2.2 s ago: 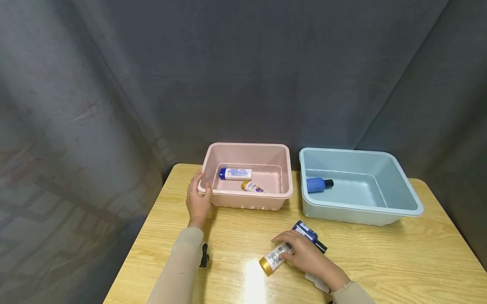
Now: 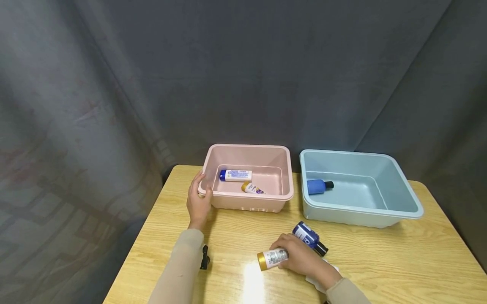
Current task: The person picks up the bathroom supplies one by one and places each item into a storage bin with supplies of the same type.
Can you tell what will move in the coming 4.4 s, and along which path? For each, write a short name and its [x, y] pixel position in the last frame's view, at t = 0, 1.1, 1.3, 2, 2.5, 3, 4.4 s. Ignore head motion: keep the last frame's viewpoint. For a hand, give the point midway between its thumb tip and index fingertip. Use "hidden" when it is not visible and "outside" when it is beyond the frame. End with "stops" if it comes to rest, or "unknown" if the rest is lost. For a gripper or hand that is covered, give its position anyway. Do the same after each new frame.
white bottle with gold cap: [275, 258] [276, 242] [276, 240] [278, 230] [278, 226] [275, 215] [266, 179]
right hand: [277, 262] [278, 247] [278, 244] [280, 234] [280, 230] [276, 218] [268, 180]

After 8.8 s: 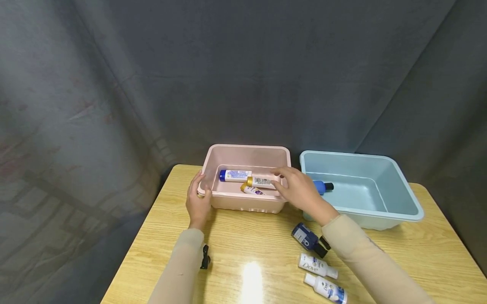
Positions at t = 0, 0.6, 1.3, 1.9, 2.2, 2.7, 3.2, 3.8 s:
left hand: [207, 181] [207, 181] [207, 181] [207, 180] [207, 180] [206, 178] [218, 174] [256, 178]
right hand: [274, 178] [284, 183] [303, 190] [322, 198] [331, 200] [343, 205] [364, 211] [388, 220]

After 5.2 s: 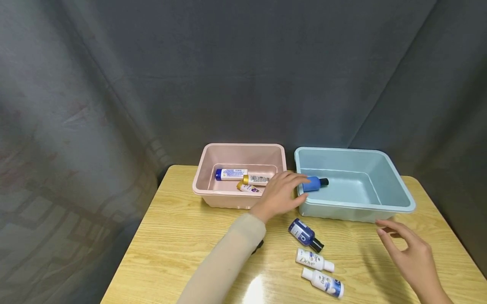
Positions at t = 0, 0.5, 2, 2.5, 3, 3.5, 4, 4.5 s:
right hand: [385, 228] [374, 231] [331, 272] [326, 281] [321, 286] [320, 288] [321, 285] [324, 279]

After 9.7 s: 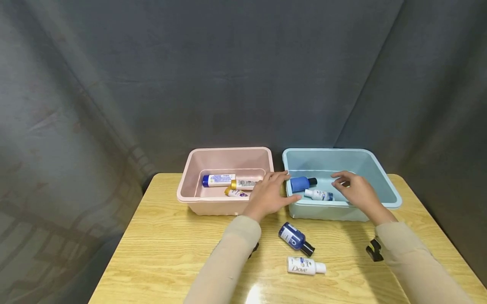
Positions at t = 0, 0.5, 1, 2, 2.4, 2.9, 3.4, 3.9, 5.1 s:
right hand: [337, 182] [340, 179] [332, 191] [313, 238] [310, 252] [310, 262] [313, 267] [310, 270] [311, 273]

